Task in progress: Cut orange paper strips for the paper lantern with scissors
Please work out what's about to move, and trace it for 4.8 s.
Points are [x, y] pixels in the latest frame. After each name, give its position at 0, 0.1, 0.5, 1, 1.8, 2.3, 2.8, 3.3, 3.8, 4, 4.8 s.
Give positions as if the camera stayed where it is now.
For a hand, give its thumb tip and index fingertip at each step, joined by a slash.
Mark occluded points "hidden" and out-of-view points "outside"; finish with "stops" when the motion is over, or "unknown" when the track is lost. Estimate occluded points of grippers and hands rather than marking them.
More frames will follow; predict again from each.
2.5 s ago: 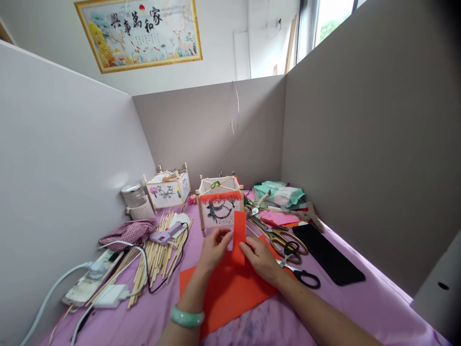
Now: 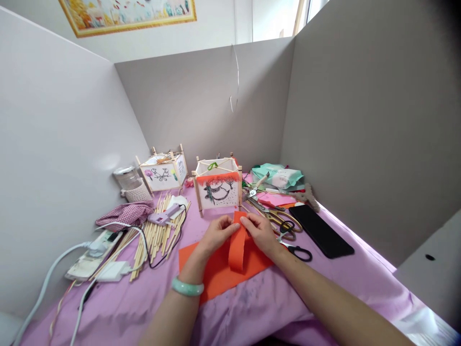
orange paper strip: [237, 242] [237, 240] [244, 230] [250, 208] [222, 224] [226, 239] [227, 239] [217, 231] [216, 236] [217, 239] [223, 241]
black-handled scissors: [290, 247] [290, 247] [290, 247] [290, 247] [290, 247] [290, 247] [290, 247] [290, 247] [290, 247] [285, 241] [244, 210]
left hand: [240, 225]/[236, 228] [243, 228]/[238, 231] [248, 239]/[246, 243] [239, 224]/[232, 228] [204, 205]/[202, 209] [223, 212]/[220, 214] [217, 209]/[219, 213] [209, 206]/[211, 207] [209, 207]/[210, 210] [215, 208]/[217, 211] [229, 217]/[235, 214]
right hand: [242, 218]/[250, 229] [244, 216]/[251, 227] [249, 210]/[255, 222] [265, 200]/[265, 210] [236, 236]/[241, 242] [231, 248]/[240, 254] [231, 249]/[240, 254] [228, 245]/[236, 251] [271, 236]/[272, 241] [295, 245]/[291, 248] [243, 218]/[242, 216]

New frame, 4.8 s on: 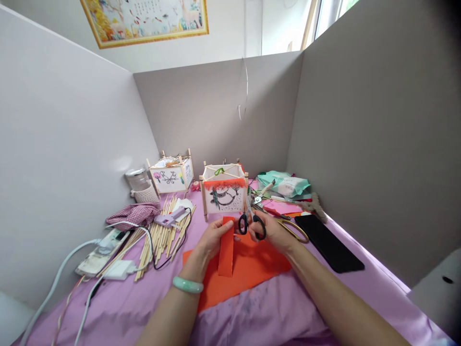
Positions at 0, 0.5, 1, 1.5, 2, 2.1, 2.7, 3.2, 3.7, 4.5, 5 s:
orange paper strip: [227, 247] [221, 243] [219, 243] [219, 246] [221, 249] [221, 250] [219, 249] [217, 247] [217, 247] [227, 250] [242, 212]
black-handled scissors: [250, 217] [249, 227] [244, 243] [248, 241] [252, 242] [251, 242] [251, 242] [255, 232] [244, 233] stops
left hand: [234, 223]/[240, 221] [223, 213]/[233, 219] [217, 211]/[230, 220] [223, 215]/[233, 227] [233, 226]/[237, 234] [233, 226]/[238, 235] [233, 225]/[236, 235] [230, 222]/[235, 229] [227, 220]/[235, 225] [244, 231]/[248, 241] [225, 215]/[223, 218]
right hand: [248, 225]/[247, 223] [250, 238]/[241, 218] [255, 236]/[236, 249] [256, 232]/[242, 249] [257, 231]/[246, 251] [256, 232]/[246, 251] [252, 233]/[247, 250] [246, 236]/[248, 235] [250, 245]/[245, 234] [245, 227]/[242, 228] [266, 210]/[265, 211]

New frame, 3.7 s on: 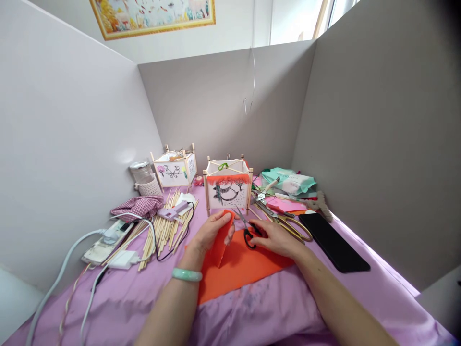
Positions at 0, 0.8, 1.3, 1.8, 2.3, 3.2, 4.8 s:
orange paper strip: [220, 241] [230, 244] [246, 208] [244, 206] [245, 208] [245, 206] [251, 180]
left hand: [230, 215]/[238, 220] [247, 226]/[251, 236] [228, 210]/[226, 213] [223, 207]/[222, 207] [223, 210]/[223, 208] [224, 207]/[223, 207] [210, 197]/[208, 195]
right hand: [252, 240]/[248, 230] [248, 222]/[245, 224] [270, 207]/[269, 207] [266, 208]/[266, 210] [263, 210]/[264, 212] [265, 209]/[267, 210] [268, 189]/[270, 191]

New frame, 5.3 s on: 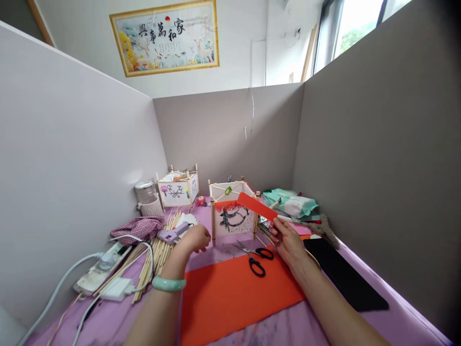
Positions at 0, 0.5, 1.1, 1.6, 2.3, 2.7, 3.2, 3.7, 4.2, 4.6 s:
orange paper strip: [258, 207] [260, 206] [264, 202] [260, 208] [235, 220] [232, 211] [229, 211] stops
paper lantern with orange trim: [233, 210] [234, 209] [220, 211] [223, 209] [228, 213] stops
left hand: [210, 236]/[210, 237] [212, 180]/[215, 184] [188, 192]/[191, 192] [197, 196]/[198, 197] [203, 208]/[200, 205] [201, 213]/[199, 211] stops
right hand: [274, 220]/[276, 220] [275, 219]/[277, 222] [280, 217]/[281, 219] [276, 219]/[276, 220] [260, 222]/[261, 222] [255, 214]/[256, 213] [250, 213]/[251, 213] [251, 210]/[254, 211] stops

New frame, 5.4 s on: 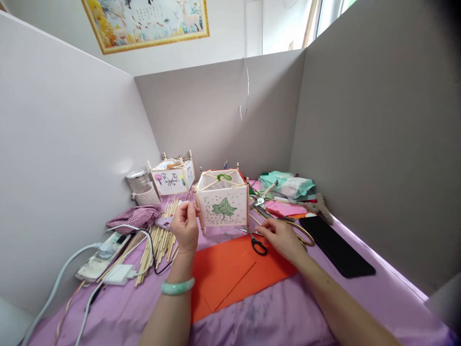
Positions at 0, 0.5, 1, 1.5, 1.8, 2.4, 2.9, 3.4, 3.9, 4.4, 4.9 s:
orange paper strip: [232, 279] [232, 279] [235, 255] [224, 258] [220, 259] [217, 257] [217, 252] [216, 246] [216, 243] [218, 250] [216, 254]
black-handled scissors: [256, 241] [257, 241] [258, 240] [274, 246] [287, 232] [262, 240] [257, 245] [256, 229] [254, 241] [254, 243] [250, 244]
left hand: [194, 207]/[195, 207] [249, 277]/[243, 259] [240, 253]/[242, 247] [238, 239]/[237, 238] [236, 236]/[236, 233] [232, 229]/[232, 234] [231, 228]/[232, 231] [220, 216]/[236, 219] [224, 222]/[222, 218] [226, 224]/[224, 224] [232, 230]/[232, 230]
right hand: [257, 228]/[263, 234] [259, 235]/[265, 234] [260, 241]/[261, 235] [279, 249]/[281, 246] [295, 238]/[288, 232] [269, 252]/[258, 235] [256, 258]/[251, 236] [254, 240]/[249, 223] [253, 250]/[248, 232] [252, 253]/[246, 236] [253, 256]/[245, 238]

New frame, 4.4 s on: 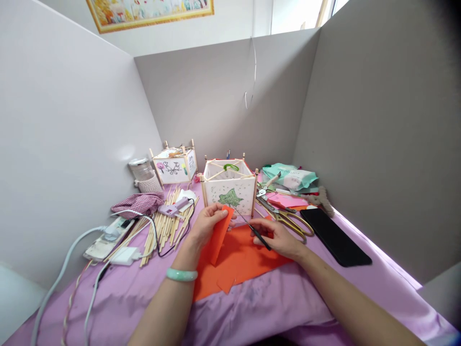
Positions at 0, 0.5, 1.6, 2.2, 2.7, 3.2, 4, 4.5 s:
left hand: [228, 212]/[227, 211] [234, 217]/[234, 218] [235, 218]/[235, 220] [234, 218]/[234, 221] stops

